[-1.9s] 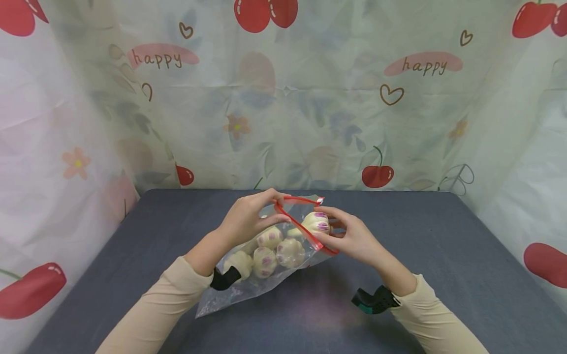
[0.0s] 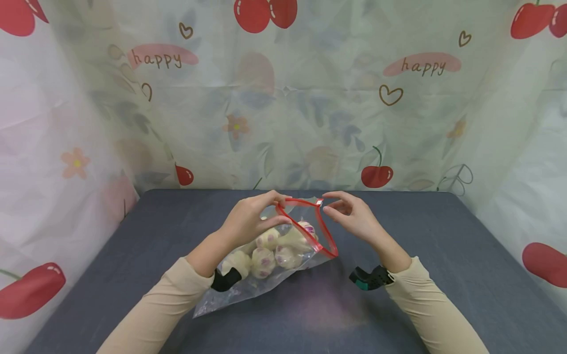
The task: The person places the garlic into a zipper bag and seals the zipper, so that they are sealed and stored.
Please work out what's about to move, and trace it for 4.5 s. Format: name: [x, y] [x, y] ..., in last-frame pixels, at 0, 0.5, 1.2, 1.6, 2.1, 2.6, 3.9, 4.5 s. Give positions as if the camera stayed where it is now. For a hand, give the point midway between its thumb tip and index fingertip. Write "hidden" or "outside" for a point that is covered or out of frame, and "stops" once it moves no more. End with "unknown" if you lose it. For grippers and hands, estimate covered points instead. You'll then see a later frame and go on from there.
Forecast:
clear zipper bag with red seal: [267, 256] [268, 255] [270, 251] [269, 247] [269, 249] [273, 250] [285, 242] [287, 241]
white garlic bulb with purple marks: [302, 236] [307, 255] [305, 259] [307, 260] [309, 262] [311, 263] [305, 264] [300, 264]
left hand: [286, 215] [288, 215] [310, 230] [334, 266] [327, 276] [321, 287] [288, 300] [271, 297]
right hand: [322, 203] [315, 208] [320, 207] [321, 208] [327, 208] [335, 211] [354, 232] [356, 245]

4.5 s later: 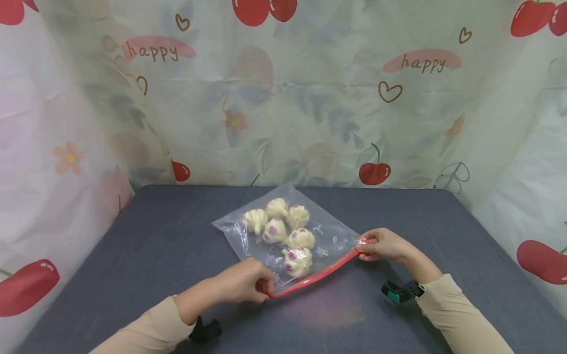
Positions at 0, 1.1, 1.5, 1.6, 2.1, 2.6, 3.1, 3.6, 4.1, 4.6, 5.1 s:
left hand: [269, 294] [336, 220] [362, 219] [364, 224] [361, 235] [360, 231] [358, 227] [356, 222] [354, 218] [352, 213] [352, 210]
right hand: [353, 242] [354, 246] [355, 246] [355, 245] [354, 243] [353, 237] [349, 239] [340, 249] [328, 262] [314, 277] [305, 288]

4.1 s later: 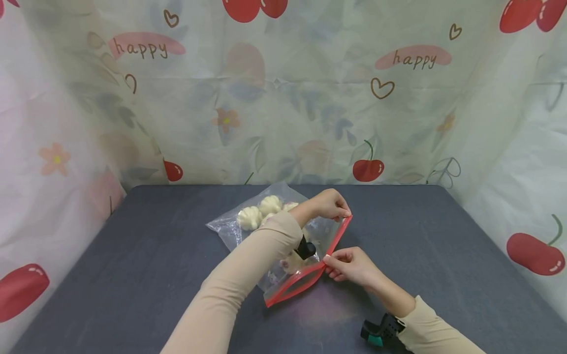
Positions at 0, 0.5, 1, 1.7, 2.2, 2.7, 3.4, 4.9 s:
white garlic bulb with purple marks: [293, 262] [293, 262] [293, 262] [293, 262] [293, 262] [293, 262] [293, 262] [313, 243]
left hand: [348, 215] [346, 210] [346, 207] [345, 205] [344, 204] [344, 203] [325, 193] [236, 233]
right hand: [322, 259] [309, 274] [299, 286] [291, 298] [288, 302] [281, 314] [296, 299] [338, 242]

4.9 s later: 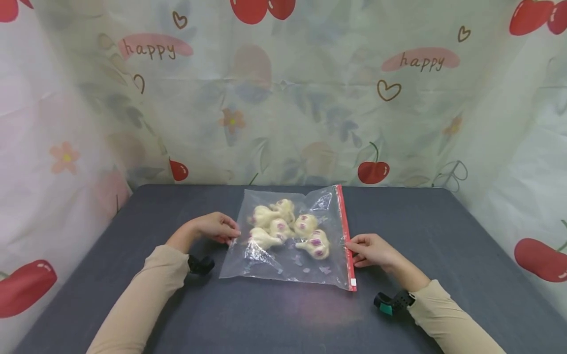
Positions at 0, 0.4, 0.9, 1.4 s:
right hand: [342, 244] [344, 236] [345, 231] unknown

